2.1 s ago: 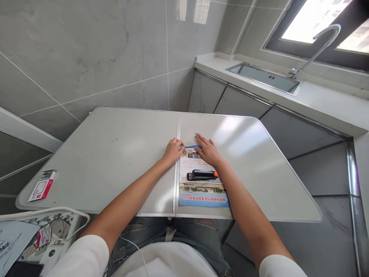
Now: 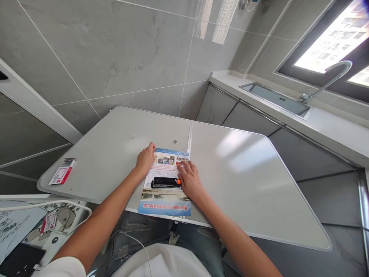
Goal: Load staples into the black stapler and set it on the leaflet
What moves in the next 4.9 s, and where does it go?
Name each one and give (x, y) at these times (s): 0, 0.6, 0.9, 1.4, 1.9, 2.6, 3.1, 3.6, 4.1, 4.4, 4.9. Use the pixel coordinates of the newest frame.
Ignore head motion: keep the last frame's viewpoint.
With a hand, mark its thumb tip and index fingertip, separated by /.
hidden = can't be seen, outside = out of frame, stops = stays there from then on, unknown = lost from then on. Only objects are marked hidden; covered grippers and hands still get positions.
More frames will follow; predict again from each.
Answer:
right hand: (181, 174)/(177, 166) (196, 160)/(192, 154) (193, 154)/(187, 153) (192, 153)/(189, 152) (193, 154)/(191, 156) (195, 154)/(191, 155) (195, 153)/(192, 155) (195, 152)/(193, 153) (194, 152)/(194, 152) (193, 152)/(193, 152) (189, 152)/(188, 152)

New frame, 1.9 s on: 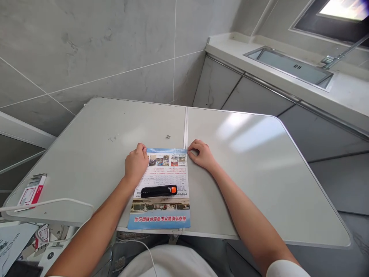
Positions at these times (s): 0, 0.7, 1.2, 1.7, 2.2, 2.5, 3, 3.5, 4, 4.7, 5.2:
blue and white printed leaflet: (162, 186) (161, 185) (162, 185) (162, 185) (161, 185) (161, 185) (161, 184) (159, 182) (155, 180) stops
left hand: (144, 149)/(145, 150) (145, 147)/(148, 148) (145, 147)/(147, 149) (144, 146)/(147, 149) (145, 147)/(147, 149) (145, 147)/(147, 149) (145, 146)/(147, 148) (141, 145)/(143, 148) (136, 146)/(139, 146) (157, 156)/(168, 147) (157, 157)/(169, 147)
right hand: (190, 152)/(188, 153) (192, 151)/(188, 152) (193, 150)/(189, 152) (192, 149)/(190, 150) (191, 149)/(190, 149) (190, 150)/(189, 150) (184, 150)/(183, 150) (183, 154)/(181, 147) (179, 168)/(172, 168) (180, 171)/(166, 177) (179, 176)/(164, 178)

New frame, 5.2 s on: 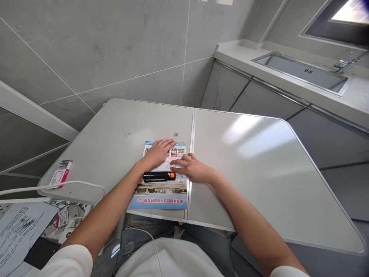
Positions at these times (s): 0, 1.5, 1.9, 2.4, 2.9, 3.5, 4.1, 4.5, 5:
black stapler with orange end: (159, 176) (158, 177) (158, 176) (157, 177) (132, 190) (159, 179) (157, 185) stops
short strip of staples: (176, 135) (176, 135) (176, 135) (176, 135) (176, 135) (176, 135) (155, 148) (134, 160) hidden
short strip of staples: hidden hidden hidden hidden (124, 177) (119, 177) (119, 177) (116, 179) hidden
left hand: (166, 151)/(177, 143) (139, 164)/(147, 162) (134, 163)/(144, 163) (125, 164)/(134, 163) (117, 166)/(123, 158) (116, 165)/(121, 161) (117, 165)/(118, 162) (112, 167)/(117, 162) (90, 193)/(89, 203)
right hand: (186, 169)/(172, 171) (170, 183)/(166, 184) (171, 180)/(171, 184) (160, 182)/(158, 171) (139, 198)/(124, 200) (160, 182)/(162, 177) (175, 137)/(173, 135) (131, 167)/(131, 163) (94, 213)/(90, 215)

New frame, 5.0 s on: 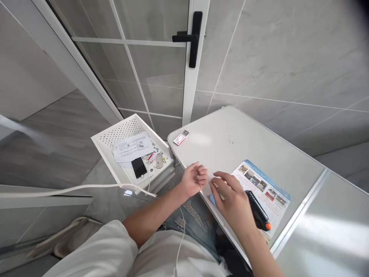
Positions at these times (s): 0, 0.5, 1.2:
left hand: (199, 163)/(198, 169) (146, 140)/(149, 142) (153, 136)/(151, 132)
right hand: (213, 184)/(209, 182) (246, 225)/(244, 224) (260, 240)/(255, 238)

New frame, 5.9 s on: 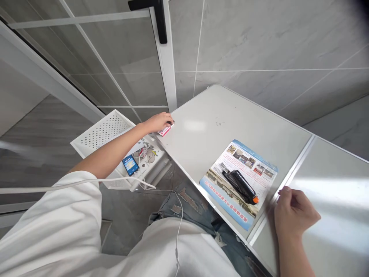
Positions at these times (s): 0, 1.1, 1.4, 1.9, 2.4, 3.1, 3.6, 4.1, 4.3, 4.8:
silver strip of staples: hidden hidden hidden (181, 116) (232, 129) (242, 133) (247, 133) (247, 133) hidden hidden
left hand: (170, 125)/(174, 126) (172, 121)/(173, 123) (176, 120)/(178, 122) (178, 114)/(178, 114) (233, 128)/(230, 127) (240, 127)/(239, 129) unknown
right hand: (285, 190)/(282, 194) (289, 186)/(287, 198) (288, 186)/(287, 199) (288, 186)/(287, 199) (288, 185)/(286, 198) (281, 184)/(280, 196) (280, 184)/(275, 193) (299, 185)/(289, 191) (305, 186)/(294, 192) (292, 184)/(294, 203)

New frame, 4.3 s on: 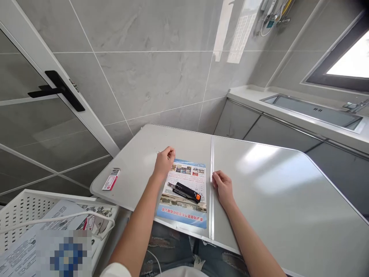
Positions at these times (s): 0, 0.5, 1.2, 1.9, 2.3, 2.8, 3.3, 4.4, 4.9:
left hand: (175, 151)/(177, 155) (173, 156)/(177, 155) (174, 155)/(176, 154) (173, 153)/(175, 152) (175, 153)/(177, 153) (176, 156)/(178, 155) (180, 159)/(181, 160) (179, 157)/(180, 159) (183, 158)/(184, 161)
right hand: (214, 172)/(214, 179) (211, 174)/(219, 186) (210, 173)/(220, 183) (209, 173)/(218, 183) (209, 173)/(218, 182) (205, 175)/(215, 183) (205, 182)/(206, 180) (193, 204)/(195, 194) (200, 204)/(199, 195)

